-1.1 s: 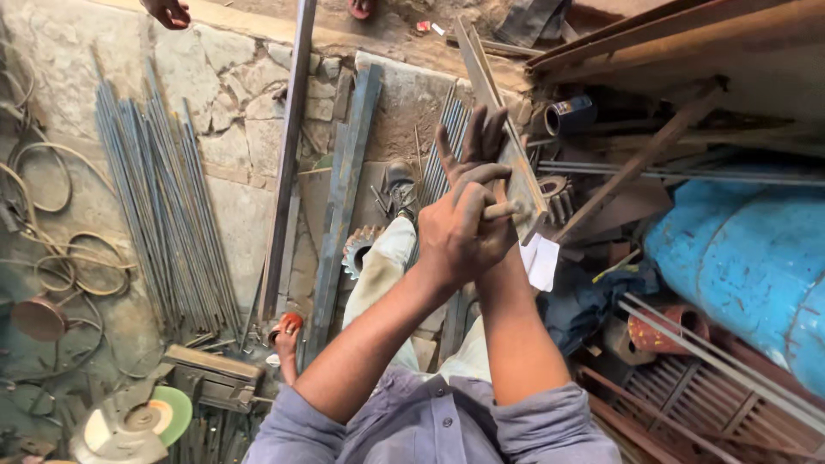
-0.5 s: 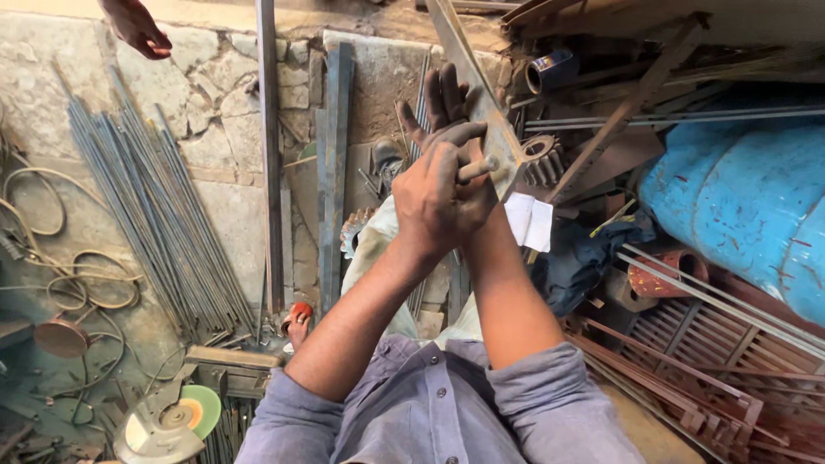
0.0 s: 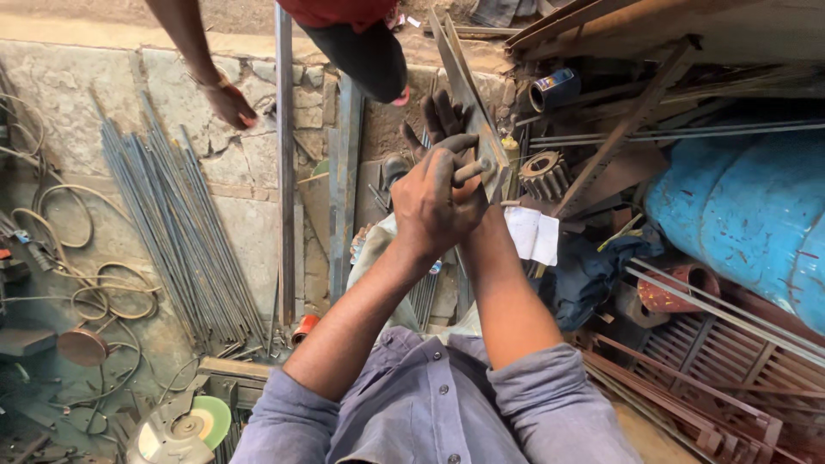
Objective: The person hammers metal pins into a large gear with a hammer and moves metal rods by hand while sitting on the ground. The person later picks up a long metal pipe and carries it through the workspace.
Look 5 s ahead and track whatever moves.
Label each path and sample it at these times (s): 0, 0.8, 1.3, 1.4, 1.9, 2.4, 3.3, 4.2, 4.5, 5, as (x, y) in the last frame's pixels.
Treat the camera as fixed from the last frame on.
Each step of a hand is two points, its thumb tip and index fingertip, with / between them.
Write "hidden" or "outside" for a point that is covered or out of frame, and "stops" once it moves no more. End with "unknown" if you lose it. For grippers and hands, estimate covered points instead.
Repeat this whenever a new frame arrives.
pair of flat steel bars: (469, 106) (463, 115) (487, 116) (488, 118) (451, 131) (450, 230) (432, 82) outside outside outside
short metal pin: (467, 171) (457, 160) (477, 141) (477, 142) hidden hidden hidden outside outside outside
left hand: (481, 174)/(468, 149) (477, 163)/(452, 145) (493, 142)/(470, 135) (493, 143)/(471, 137) (490, 239)/(491, 161) (479, 302)/(500, 250) (458, 123)/(450, 121) outside outside outside
right hand: (474, 132)/(455, 97) (478, 98)/(446, 112) (484, 117)/(448, 95) (484, 112)/(449, 92) (463, 161)/(444, 153) (495, 228)/(478, 211) (603, 4)/outside outside outside outside

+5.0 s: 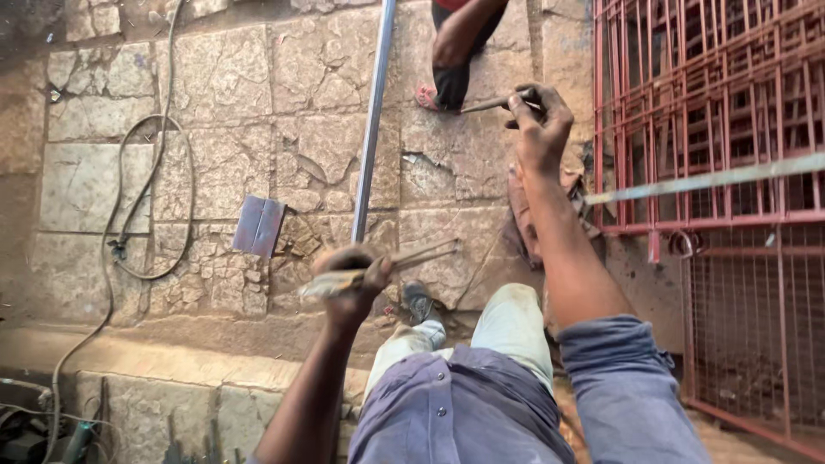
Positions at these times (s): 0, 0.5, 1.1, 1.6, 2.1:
pair of flat steel bars: (380, 268) (314, 258) (276, 256) (199, 354) (107, 430)
short metal pin: (496, 103) (553, 87) hidden hidden hidden
long gray-green flat metal bar: (715, 179) (715, 179) (768, 273) (611, 241) (140, 290)
left hand: (386, 256)/(383, 269) (301, 245)/(293, 256) (217, 271)/(199, 272) (186, 344)/(159, 329) (140, 409)/(82, 366)
right hand: (517, 93)/(519, 87) (574, 71)/(583, 60) outside (661, 207)/(667, 221) (274, 307)/(287, 289)

